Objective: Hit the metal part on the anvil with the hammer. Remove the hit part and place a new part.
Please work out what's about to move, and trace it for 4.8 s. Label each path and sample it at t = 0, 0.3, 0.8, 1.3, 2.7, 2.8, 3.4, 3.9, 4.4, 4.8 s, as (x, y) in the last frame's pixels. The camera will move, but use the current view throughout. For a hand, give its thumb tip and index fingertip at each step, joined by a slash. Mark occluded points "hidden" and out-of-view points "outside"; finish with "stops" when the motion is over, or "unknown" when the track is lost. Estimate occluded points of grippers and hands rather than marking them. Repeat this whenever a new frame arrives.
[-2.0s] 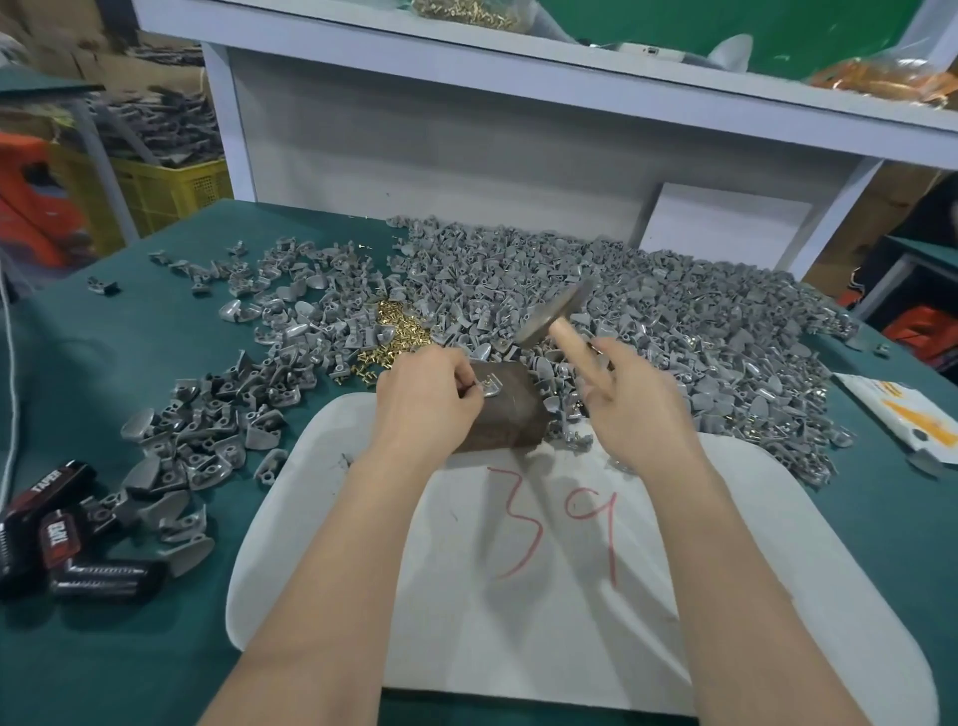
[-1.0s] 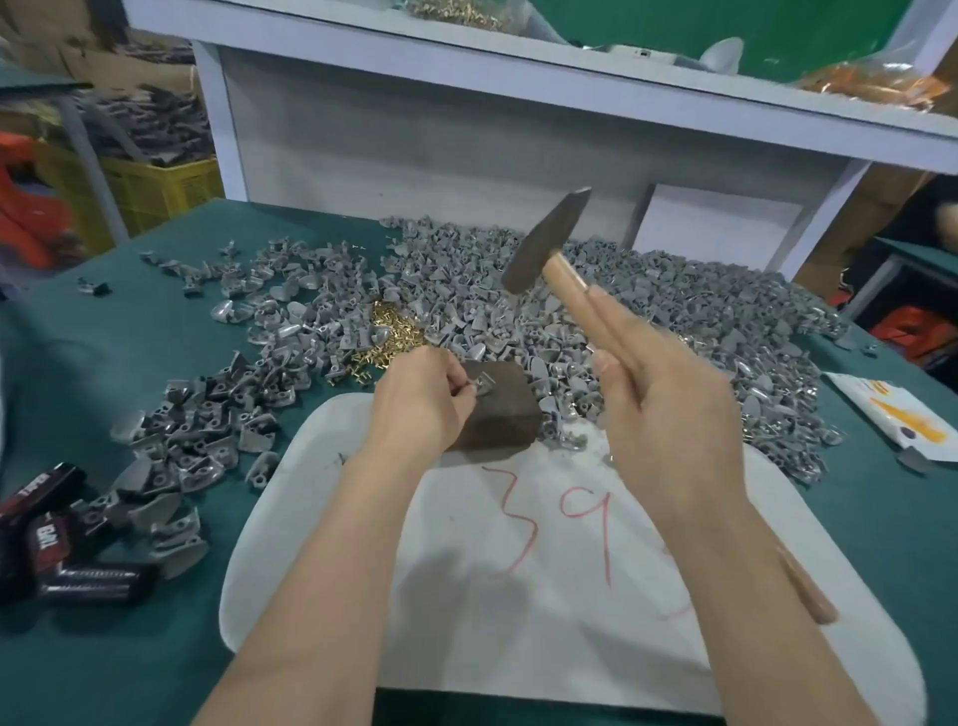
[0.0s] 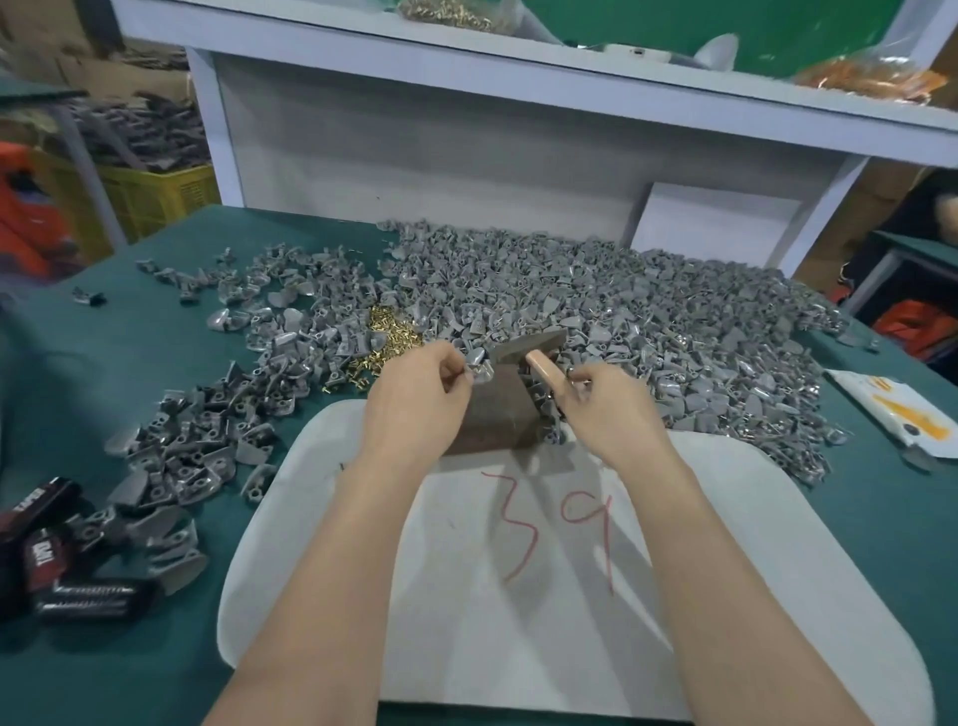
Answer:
hammer with wooden handle: (576, 404) (596, 450) stops
small grey metal part: (479, 370) (486, 350) hidden hidden hidden hidden hidden hidden hidden hidden
small grey metal part: hidden hidden hidden (347, 310) (284, 296) (331, 289) (482, 390) stops
left hand: (464, 368)/(469, 372) (481, 353)/(484, 343) (269, 330)/(259, 308) (308, 321)/(301, 291) (273, 299)/(270, 292) (331, 292)/(326, 281) (471, 378)/(467, 380) stops
right hand: (562, 385)/(569, 384) (492, 334)/(486, 336) (342, 364)/(332, 344) (356, 304)/(348, 305) (342, 348)/(345, 339) (391, 311)/(390, 302) (520, 372)/(512, 362) (496, 370)/(503, 366) (481, 380)/(479, 384) (482, 382)/(481, 389)

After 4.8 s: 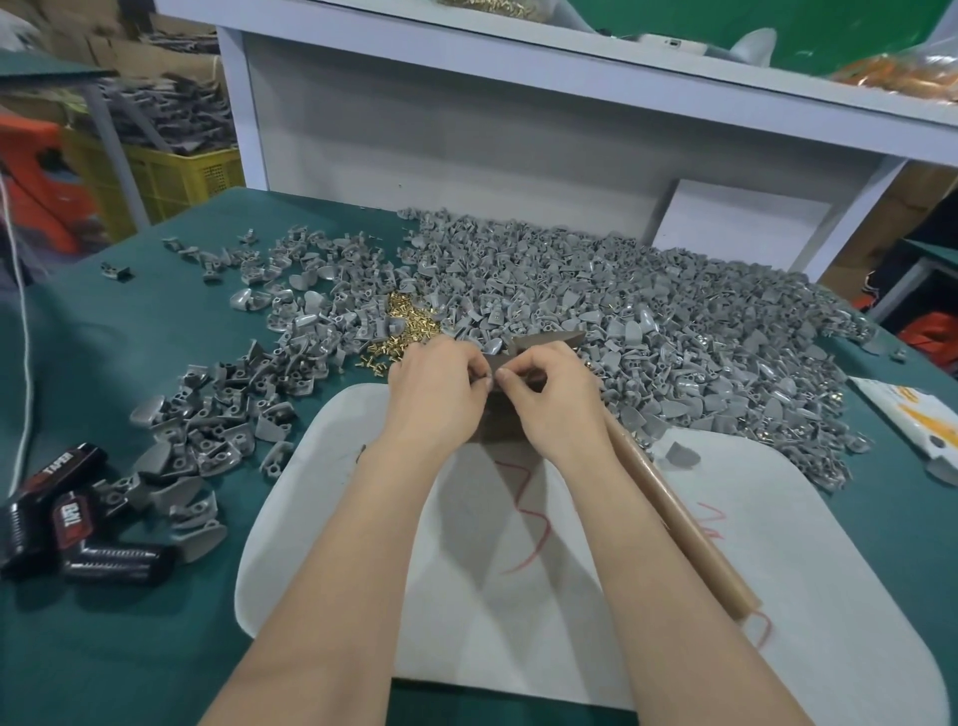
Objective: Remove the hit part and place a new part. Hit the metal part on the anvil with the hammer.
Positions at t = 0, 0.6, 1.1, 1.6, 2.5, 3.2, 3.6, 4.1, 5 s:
hammer with wooden handle: (644, 467) (644, 467) (644, 467) (644, 467) (644, 467) (623, 387) (663, 384) (676, 436) (607, 377)
right hand: (500, 372)/(499, 378) (504, 363)/(497, 374) (493, 368)/(492, 374) (504, 370)/(503, 380) (499, 365)/(499, 369) (593, 381)/(607, 373) (608, 356)/(606, 292) (572, 386)/(553, 335) (590, 363)/(582, 347)

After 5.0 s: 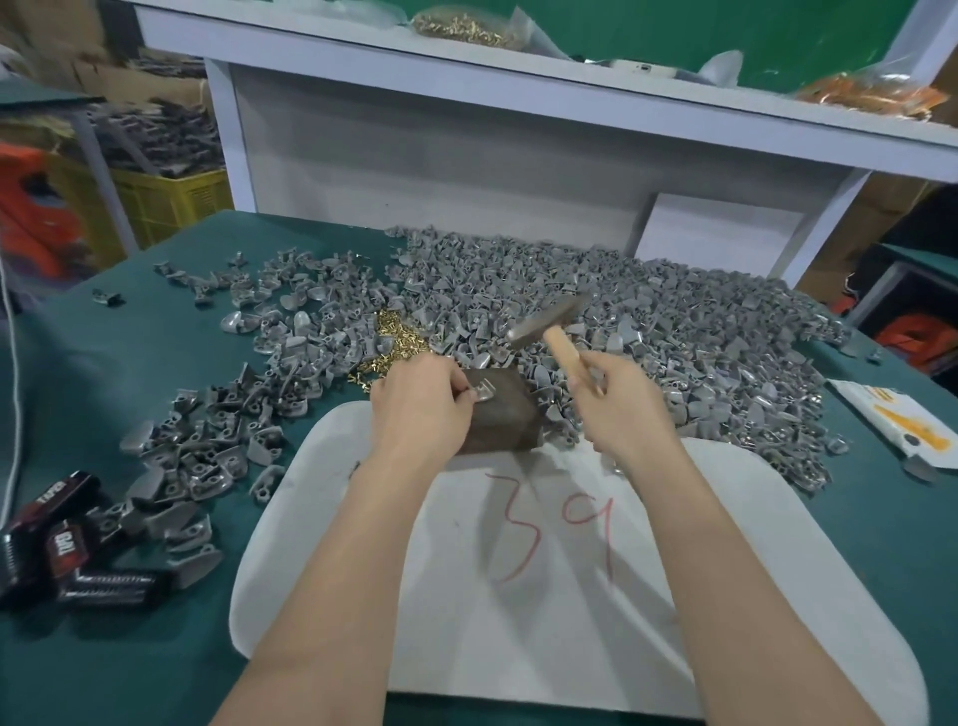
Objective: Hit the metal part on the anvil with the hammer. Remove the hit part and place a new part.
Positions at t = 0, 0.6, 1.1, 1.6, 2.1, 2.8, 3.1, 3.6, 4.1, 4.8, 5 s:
hammer with wooden handle: (590, 389) (628, 474) stops
small grey metal part: (484, 389) (574, 299) hidden hidden hidden hidden hidden hidden hidden hidden hidden
small grey metal part: hidden hidden hidden (427, 310) (472, 320) (315, 298) (315, 293) (325, 294) (415, 304) (479, 378) (471, 374)
left hand: (471, 382)/(472, 387) (448, 325)/(446, 306) (307, 299)/(288, 271) (408, 324)/(418, 286) (462, 326)/(463, 317) (308, 302)/(302, 307) (316, 297)/(310, 303) (324, 297)/(319, 302) (402, 302)/(398, 303) (465, 371)/(466, 375) (462, 367)/(460, 372)
right hand: (575, 374)/(567, 359) (550, 304)/(559, 274) unknown

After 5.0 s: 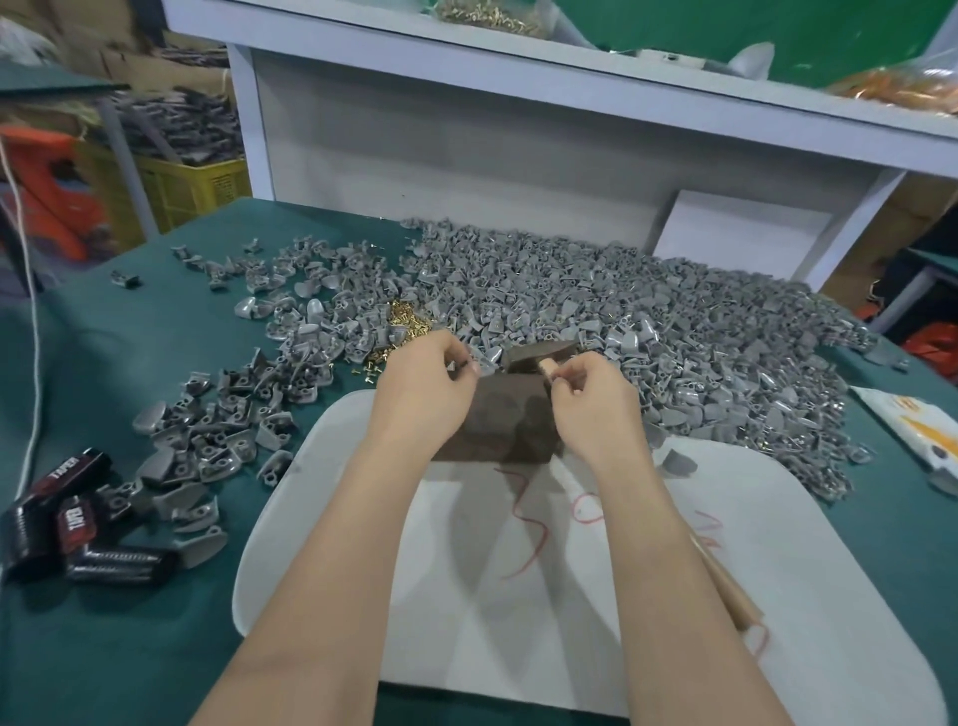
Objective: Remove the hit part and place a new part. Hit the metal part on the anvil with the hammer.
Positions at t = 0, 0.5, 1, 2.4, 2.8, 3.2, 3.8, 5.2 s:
hammer with wooden handle: (677, 516) (677, 516) (677, 516) (677, 516) (677, 516) (677, 516) (677, 516) (609, 403)
small grey metal part: (482, 367) (493, 383) stops
left hand: (473, 359)/(471, 364) (485, 382)/(487, 384) (493, 385)/(491, 384) (486, 382)/(487, 387) (486, 380)/(487, 385) stops
right hand: (563, 376)/(553, 372) (506, 376)/(507, 371) (508, 374)/(506, 376) (498, 378)/(495, 384) (500, 377)/(496, 385) (500, 375)/(495, 379) (498, 377)/(489, 387) (583, 394)/(596, 390)

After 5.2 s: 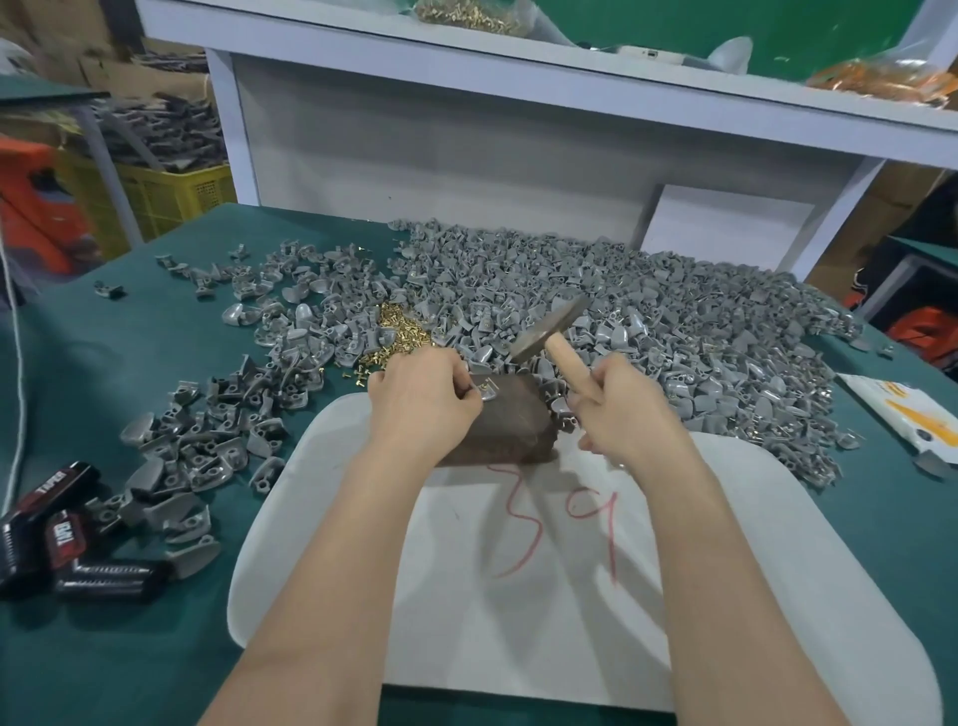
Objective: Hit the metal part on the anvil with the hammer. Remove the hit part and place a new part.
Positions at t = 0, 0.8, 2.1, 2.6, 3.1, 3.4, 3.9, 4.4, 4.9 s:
hammer with wooden handle: (599, 398) (655, 444) (647, 466) stops
small grey metal part: (486, 389) (482, 390) (495, 356) hidden hidden hidden hidden hidden hidden
small grey metal part: hidden hidden hidden hidden (387, 293) (502, 340) (407, 288) (315, 286) (324, 286)
left hand: (473, 381)/(471, 385) (464, 381)/(474, 389) (480, 355)/(484, 353) (379, 257)/(360, 215) (367, 285)/(362, 249) (492, 339)/(497, 346) (404, 290)/(401, 294) (314, 300)/(311, 303) (322, 300)/(323, 304)
right hand: (574, 390)/(587, 385) (555, 384)/(542, 340) (508, 347)/(499, 343) unknown

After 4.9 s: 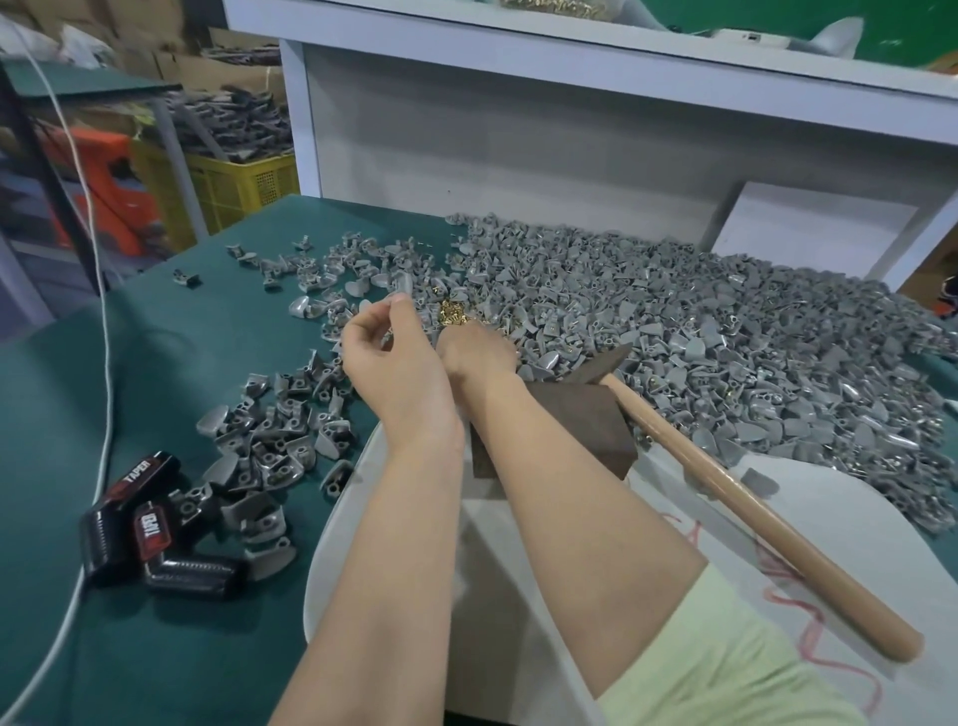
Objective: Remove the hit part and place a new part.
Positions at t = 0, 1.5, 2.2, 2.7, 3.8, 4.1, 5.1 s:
small grey metal part: (403, 286) (579, 408) (569, 407) (568, 405) (579, 405) (572, 404) (569, 404)
left hand: (400, 300)/(401, 305) (568, 404)/(570, 403) (566, 402)/(568, 407) stops
right hand: (447, 358)/(445, 363) (604, 375)/(610, 374) (576, 394)/(570, 398) (578, 393)/(575, 403) (601, 384)/(583, 379) (580, 392)/(570, 388) (577, 398)/(573, 403)

